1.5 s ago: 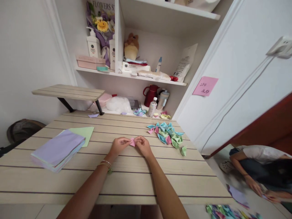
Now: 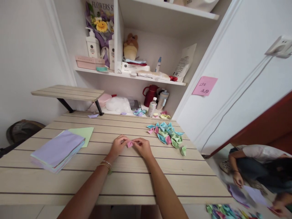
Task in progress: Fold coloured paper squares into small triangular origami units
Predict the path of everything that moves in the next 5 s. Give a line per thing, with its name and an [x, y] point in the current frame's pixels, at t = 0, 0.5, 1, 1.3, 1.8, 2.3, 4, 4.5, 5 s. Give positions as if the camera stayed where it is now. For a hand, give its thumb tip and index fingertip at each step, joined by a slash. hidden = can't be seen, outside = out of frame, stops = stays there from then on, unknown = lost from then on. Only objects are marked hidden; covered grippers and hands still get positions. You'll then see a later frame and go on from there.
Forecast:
pink folded origami paper: [130, 144] [129, 146] [131, 142] [131, 143] [130, 140] [130, 140] [152, 133] stops
purple paper square: [59, 147] [59, 147] [59, 147] [59, 147] [59, 147] [59, 147] [51, 150] [55, 154] [126, 137]
left hand: [129, 141]/[130, 143] [130, 143]/[131, 145] [128, 139]/[129, 135] [131, 144]/[131, 140] [131, 142]/[130, 140] [129, 140]/[128, 138] unknown
right hand: [133, 143]/[132, 142] [134, 145]/[132, 146] [134, 143]/[133, 143] [134, 144]/[133, 144] [131, 145]/[131, 143] [133, 142]/[133, 140] [69, 154]/[67, 148] [74, 152]/[75, 154] [138, 140]/[134, 137]

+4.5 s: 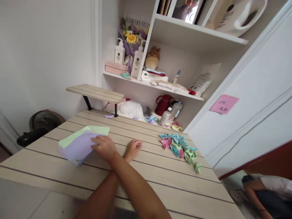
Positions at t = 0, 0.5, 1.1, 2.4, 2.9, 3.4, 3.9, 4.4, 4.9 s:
purple paper square: [81, 146] [143, 142] [149, 140] [149, 142] [147, 140] [147, 139] [143, 134] [148, 140] [147, 141]
right hand: [95, 148]/[95, 149] [154, 147]/[150, 143] [154, 149]/[154, 149] [150, 149]/[151, 142] [150, 148]/[151, 146] [150, 149]/[148, 144] [152, 146]/[151, 142] [152, 148]/[150, 145] [151, 147]/[152, 143]

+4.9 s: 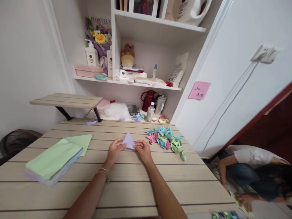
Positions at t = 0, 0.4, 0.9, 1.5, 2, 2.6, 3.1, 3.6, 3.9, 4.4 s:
purple paper square: [129, 142] [130, 144] [130, 145] [131, 154] [131, 149] stops
left hand: [126, 145]/[124, 140] [127, 144]/[127, 143] [126, 145]/[127, 144] [128, 147]/[129, 148] [128, 147]/[128, 145] [128, 147]/[127, 145] [130, 149]/[129, 145] [130, 150]/[126, 139] [127, 146]/[124, 139] [130, 150]/[129, 145]
right hand: [134, 147]/[136, 143] [134, 147]/[133, 147] [134, 147]/[134, 150] [136, 150]/[133, 148] [136, 149]/[134, 145] [137, 146]/[136, 144] [133, 151]/[132, 146] [133, 150]/[135, 143] [137, 146]/[138, 143] [134, 149]/[132, 145]

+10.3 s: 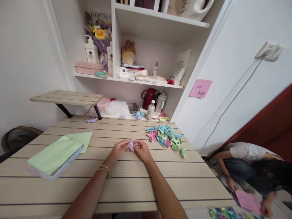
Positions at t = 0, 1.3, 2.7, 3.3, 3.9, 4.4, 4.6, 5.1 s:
left hand: [130, 146]/[131, 140] [130, 147]/[129, 143] [130, 147]/[129, 149] [127, 143]/[127, 145] [130, 146]/[130, 149] [127, 142]/[127, 140] [130, 148]/[130, 144] [130, 146]/[127, 144]
right hand: [133, 147]/[132, 143] [133, 148]/[132, 146] [133, 147]/[132, 147] [132, 145]/[131, 146] [133, 149]/[131, 149] [132, 147]/[131, 148] [134, 148]/[133, 148] [129, 149]/[131, 145]

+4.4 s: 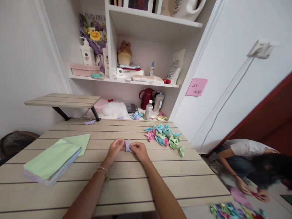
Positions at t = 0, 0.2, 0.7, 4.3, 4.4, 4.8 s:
purple paper square: [128, 146] [129, 147] [128, 145] [154, 135] stops
light green paper square: [53, 158] [53, 158] [53, 158] [130, 137] [129, 137] [127, 135]
left hand: [125, 143]/[125, 141] [128, 149]/[128, 145] [128, 147]/[125, 145] [123, 144]/[121, 143] [122, 142]/[120, 142] [122, 142]/[120, 138]
right hand: [130, 148]/[129, 148] [132, 148]/[131, 149] [127, 150]/[129, 146] [140, 145]/[140, 142] unknown

